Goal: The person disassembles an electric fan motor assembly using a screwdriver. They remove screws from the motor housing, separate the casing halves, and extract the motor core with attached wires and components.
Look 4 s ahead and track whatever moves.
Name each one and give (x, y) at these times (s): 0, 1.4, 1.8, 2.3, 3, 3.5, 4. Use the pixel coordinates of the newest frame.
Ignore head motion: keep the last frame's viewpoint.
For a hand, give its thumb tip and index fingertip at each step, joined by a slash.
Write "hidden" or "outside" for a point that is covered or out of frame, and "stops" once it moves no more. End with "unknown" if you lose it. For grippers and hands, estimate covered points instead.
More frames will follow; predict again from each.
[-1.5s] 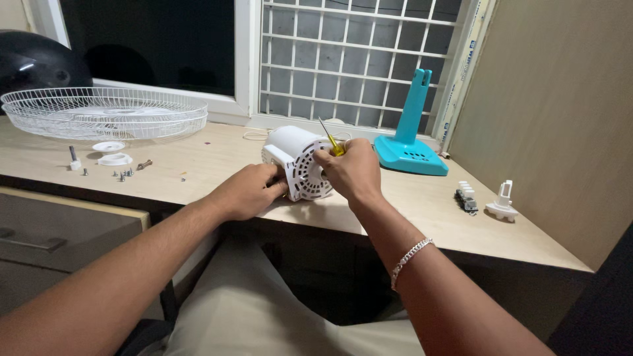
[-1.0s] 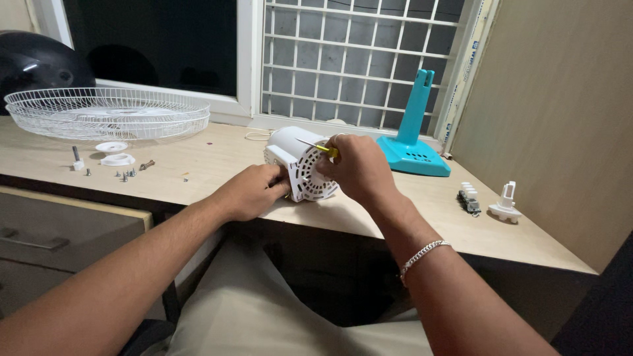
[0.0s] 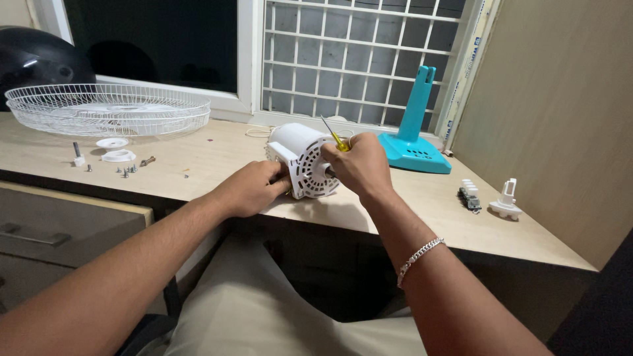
white fan motor housing: (299, 156) (301, 156) (307, 155) (298, 149) (294, 136) (295, 143) (297, 141)
white vented motor cover: (316, 169) (320, 167) (325, 167) (317, 159) (317, 143) stops
yellow-handled screwdriver: (339, 143) (358, 134) (398, 164) (385, 169) (350, 163) (297, 175) (288, 172)
small metal screw: hidden hidden (365, 162) (352, 168) (321, 162) hidden hidden
left hand: (290, 181)/(291, 180) (290, 183)/(289, 182) (289, 182)/(280, 188) (284, 176)/(258, 163) (319, 157)/(324, 161) (184, 170)/(180, 164) (171, 176)/(166, 173)
right hand: (325, 148)/(332, 159) (337, 148)/(342, 150) (370, 163)/(379, 174) (359, 172)/(369, 183) (328, 162)/(332, 175) (278, 184)/(285, 180) (277, 183)/(283, 168)

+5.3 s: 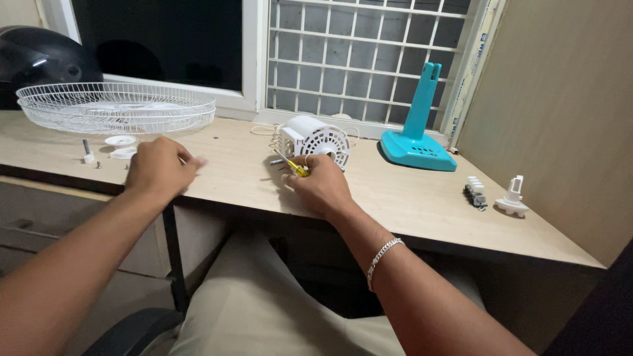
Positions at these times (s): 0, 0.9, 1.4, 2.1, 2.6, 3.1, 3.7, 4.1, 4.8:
white fan motor housing: (306, 139) (305, 140) (304, 140) (304, 141) (301, 146) (304, 147) (313, 144) (336, 151) (325, 150)
white vented motor cover: (325, 146) (325, 147) (324, 147) (323, 148) (317, 154) (332, 161) (340, 147) (346, 109) (328, 108)
yellow-handled screwdriver: (297, 169) (298, 169) (299, 170) (300, 171) (363, 153) (375, 163) (370, 135) (358, 68) (359, 150)
small metal screw: hidden (180, 145) (179, 152) (177, 163) stops
left hand: (198, 166)/(188, 168) (179, 145)/(185, 139) (169, 148)/(167, 145) (175, 143)/(177, 142) (285, 165)/(272, 166) (308, 176)/(291, 177) (295, 162)/(308, 119) (307, 132)/(314, 150) (305, 127)/(285, 119)
right hand: (285, 177)/(290, 162) (286, 179)/(288, 169) (287, 180)/(287, 172) (287, 180)/(288, 177) (348, 137)/(346, 165) (355, 157)/(357, 166) (353, 134)/(357, 149) (340, 77)/(354, 90) (352, 152)/(350, 152)

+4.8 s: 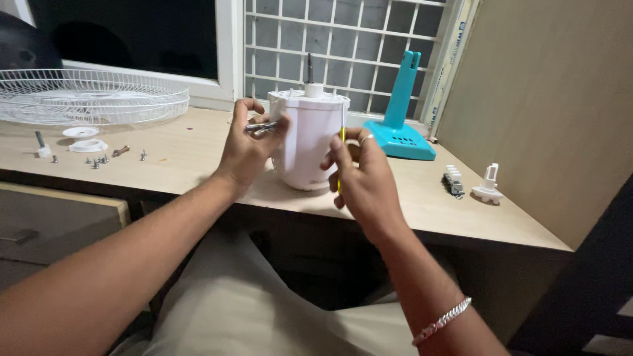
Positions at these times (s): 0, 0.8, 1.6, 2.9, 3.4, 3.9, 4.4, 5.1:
yellow-handled screwdriver: (342, 140) (328, 148) (347, 126) (340, 126) (345, 118) (345, 141) (336, 134) (353, 123)
left hand: (286, 117)/(265, 109) (315, 151)/(302, 135) (317, 156)/(300, 138) (317, 172)/(303, 139) (318, 169)/(304, 139) (307, 160)/(300, 138) (314, 170)/(295, 134) (314, 176)/(303, 143)
right hand: (335, 142)/(334, 142) (310, 150)/(322, 168) (330, 120)/(343, 128) (327, 129)/(335, 138) (332, 123)/(343, 125) (334, 144)/(336, 150) (330, 136)/(329, 149) (347, 128)/(355, 128)

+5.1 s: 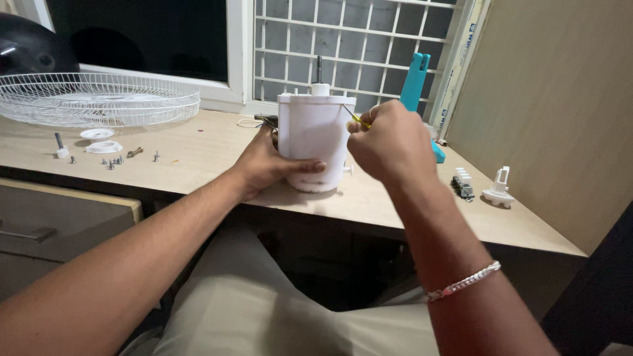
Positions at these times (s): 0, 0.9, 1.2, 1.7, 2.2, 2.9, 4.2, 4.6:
yellow-handled screwdriver: (360, 122) (348, 134) (354, 132) (356, 126) (353, 116) (350, 133) (356, 109) (349, 104)
left hand: (321, 174)/(309, 141) (322, 167)/(301, 135) (322, 168)/(298, 131) (324, 172)/(298, 131) (321, 167)/(293, 125) (327, 172)/(296, 127) (327, 177)/(294, 121) (332, 176)/(277, 97)
right hand: (354, 126)/(362, 127) (336, 137)/(341, 147) (344, 129)/(349, 132) (347, 122)/(353, 124) (342, 124)/(352, 120) (339, 132)/(345, 141) (365, 118)/(376, 131) (355, 110)/(361, 124)

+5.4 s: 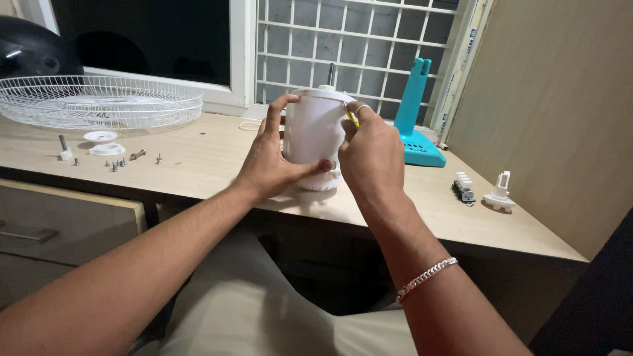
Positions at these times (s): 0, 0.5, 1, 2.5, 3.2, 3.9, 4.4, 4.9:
yellow-handled screwdriver: (353, 119) (354, 116) (358, 117) (354, 139) (359, 135) (362, 117) (377, 122) (357, 138)
left hand: (331, 172)/(296, 97) (329, 173)/(297, 99) (330, 169)/(285, 97) (329, 167)/(284, 114) (325, 167)/(283, 115) (323, 165)/(287, 118) (321, 158)/(283, 111) (325, 172)/(288, 118)
right hand: (350, 125)/(352, 107) (354, 127)/(357, 116) (355, 123)/(359, 118) (343, 131)/(348, 126) (345, 126)/(350, 117) (359, 122)/(359, 118) (377, 132)/(377, 129) (348, 141)/(348, 134)

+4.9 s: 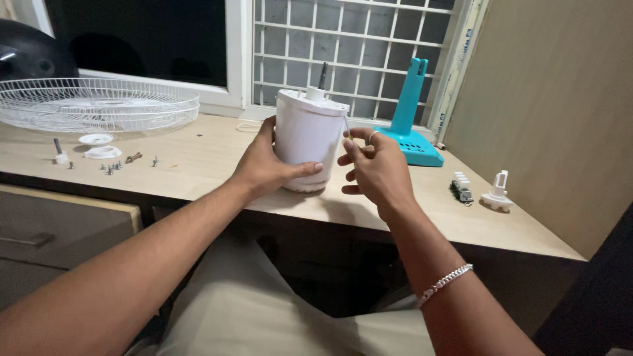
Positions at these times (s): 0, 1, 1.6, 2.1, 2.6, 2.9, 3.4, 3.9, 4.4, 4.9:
white vented motor cover: (315, 101) (316, 97) (315, 96) (315, 94) (322, 98) (343, 119) (346, 152) (341, 157) (340, 159) (349, 157)
yellow-handled screwdriver: (350, 137) (347, 126) (373, 172) (368, 184) (394, 201) (394, 201) (394, 201) (394, 201) (394, 201) hidden
left hand: (320, 171)/(282, 118) (322, 172)/(288, 122) (324, 170)/(288, 118) (323, 169)/(286, 118) (326, 178)/(287, 112) (321, 188)/(309, 101) (285, 175)/(306, 118) (282, 174)/(291, 114) (278, 147)/(258, 123) (262, 131)/(260, 121)
right hand: (343, 141)/(343, 134) (345, 128)/(349, 130) (370, 174)/(374, 171) (368, 176)/(376, 171) (382, 72)/(373, 111) (383, 78)/(356, 125) (366, 124)/(340, 142) (343, 134)/(333, 141) (329, 145)/(350, 143) (358, 132)/(343, 134)

